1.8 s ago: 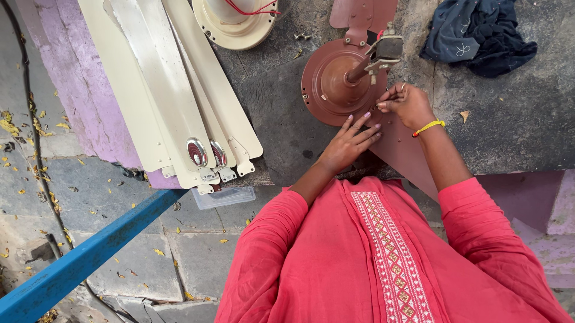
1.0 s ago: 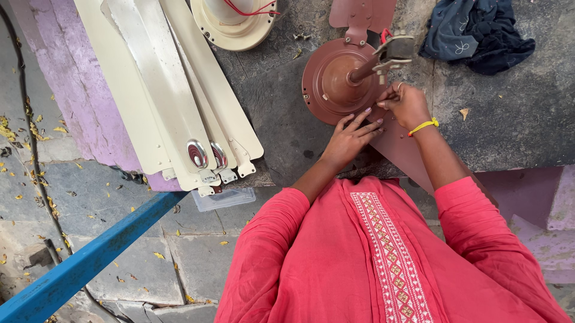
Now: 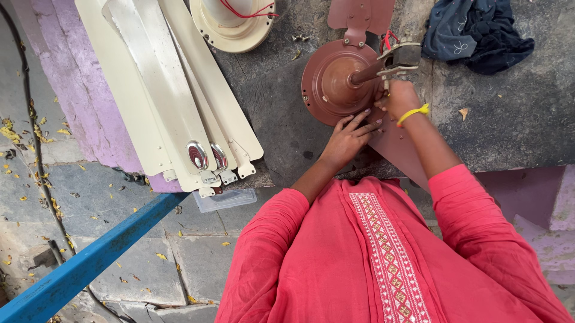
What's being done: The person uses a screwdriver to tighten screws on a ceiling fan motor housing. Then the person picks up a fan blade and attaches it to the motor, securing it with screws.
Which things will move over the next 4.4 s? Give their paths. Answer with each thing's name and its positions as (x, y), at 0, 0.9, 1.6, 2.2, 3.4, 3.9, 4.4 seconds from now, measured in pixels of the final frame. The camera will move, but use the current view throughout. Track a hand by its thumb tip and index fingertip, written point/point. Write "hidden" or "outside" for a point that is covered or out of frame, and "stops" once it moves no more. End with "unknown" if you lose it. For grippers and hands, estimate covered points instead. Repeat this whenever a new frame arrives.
green-handled screwdriver with yellow shaft: hidden (394, 95) (392, 94) (441, 99) (407, 155) (425, 156) (437, 127)
left hand: (365, 140)/(380, 131) (370, 113)/(377, 102) (378, 111)/(376, 104) (379, 111)/(379, 105) (402, 154)/(396, 148) (366, 118)/(340, 98) (361, 91)/(345, 59)
right hand: (378, 105)/(381, 98) (414, 97)/(419, 97) (390, 98)/(396, 93) (449, 78)/(451, 77) (400, 171)/(399, 156) (415, 151)/(420, 143) (420, 125)/(434, 120)

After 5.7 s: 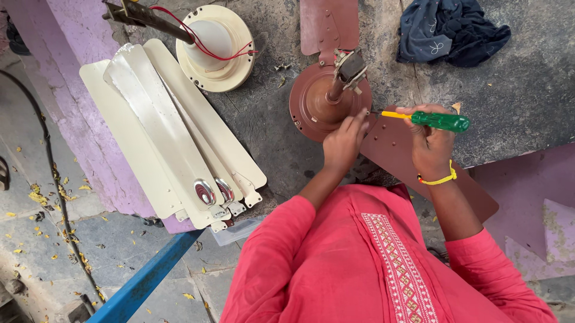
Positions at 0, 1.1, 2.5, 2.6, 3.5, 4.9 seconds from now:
green-handled screwdriver with yellow shaft: (420, 118) (416, 118) (400, 117) (395, 115) (393, 118) (400, 123)
left hand: (368, 127)/(365, 113) (349, 144)/(355, 120) (339, 145)/(353, 126) (339, 145)/(353, 125) (369, 126)/(364, 115) (354, 143)/(362, 140)
right hand: (407, 119)/(418, 111) (404, 118)/(412, 109) (392, 119)/(394, 109) (389, 117)/(391, 107) (381, 119)/(388, 112) (380, 125)/(388, 118)

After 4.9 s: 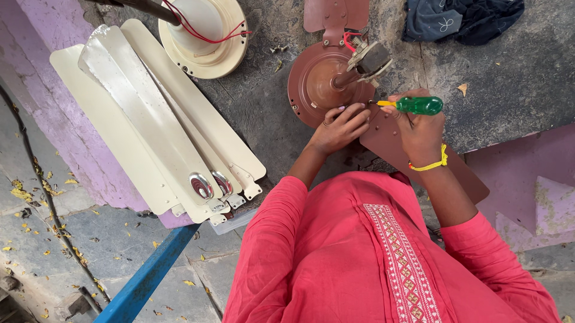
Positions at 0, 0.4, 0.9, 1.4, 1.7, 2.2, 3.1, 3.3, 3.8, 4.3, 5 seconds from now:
green-handled screwdriver with yellow shaft: (407, 105) (400, 110) (398, 106) (404, 106) (395, 103) (411, 104) (414, 110) (412, 103) (404, 101) (402, 109) (406, 107)
right hand: (386, 108)/(394, 100) (386, 110)/(387, 105) (389, 109)/(386, 100) (387, 110)/(388, 101) (387, 110)/(384, 100) (392, 105)/(387, 98) (380, 110)/(387, 102) (380, 107)/(384, 99) (386, 105)/(385, 98) (384, 109)/(382, 102) (385, 107)/(384, 103)

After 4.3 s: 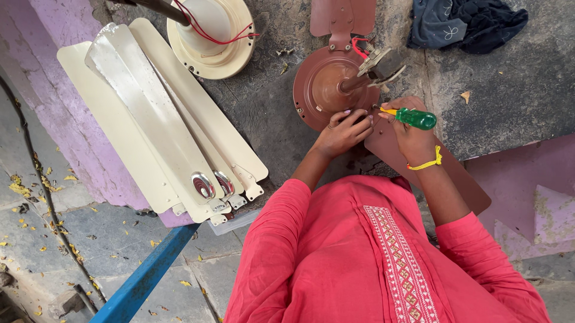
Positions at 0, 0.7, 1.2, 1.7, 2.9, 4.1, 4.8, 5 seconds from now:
green-handled screwdriver with yellow shaft: (406, 116) (409, 113) (417, 115) (419, 111) (414, 120) (411, 113) (423, 108) (416, 119)

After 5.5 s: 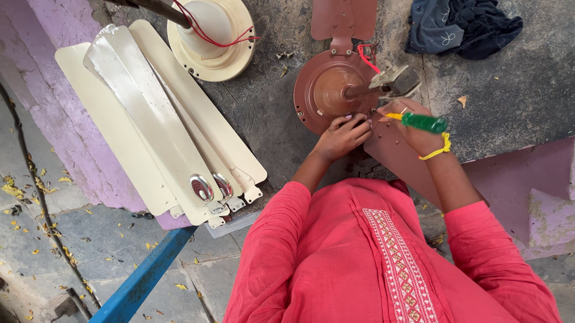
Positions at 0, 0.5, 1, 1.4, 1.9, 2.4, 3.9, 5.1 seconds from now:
green-handled screwdriver with yellow shaft: (412, 119) (410, 124) (410, 120) (420, 125) (420, 110) (416, 118) (415, 132) (419, 132)

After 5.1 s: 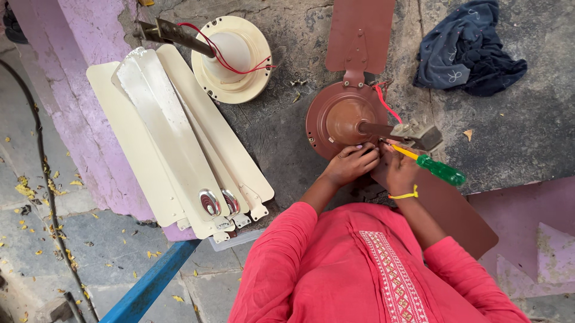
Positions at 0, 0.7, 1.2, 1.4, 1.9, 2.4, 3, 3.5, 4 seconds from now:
green-handled screwdriver with yellow shaft: (426, 162) (419, 190) (380, 204) (366, 194) (353, 171) (349, 167) (350, 164) (378, 187) (363, 188)
small metal screw: hidden hidden hidden hidden hidden hidden (288, 90) (316, 139) (349, 198)
left hand: (365, 159)/(373, 157) (351, 183)/(352, 176) (304, 156)/(302, 153) (295, 111)/(293, 108) (291, 86)/(288, 79) (299, 88)/(294, 80) (285, 86)/(287, 82) (313, 142)/(314, 136) (343, 200)/(347, 195)
right hand: (392, 146)/(390, 143) (373, 190)/(373, 185) (339, 190)/(341, 187) (329, 175)/(332, 170) (320, 152)/(323, 148) (317, 148)/(318, 143) (319, 145)/(320, 138) (331, 159)/(333, 156) (348, 210)/(350, 199)

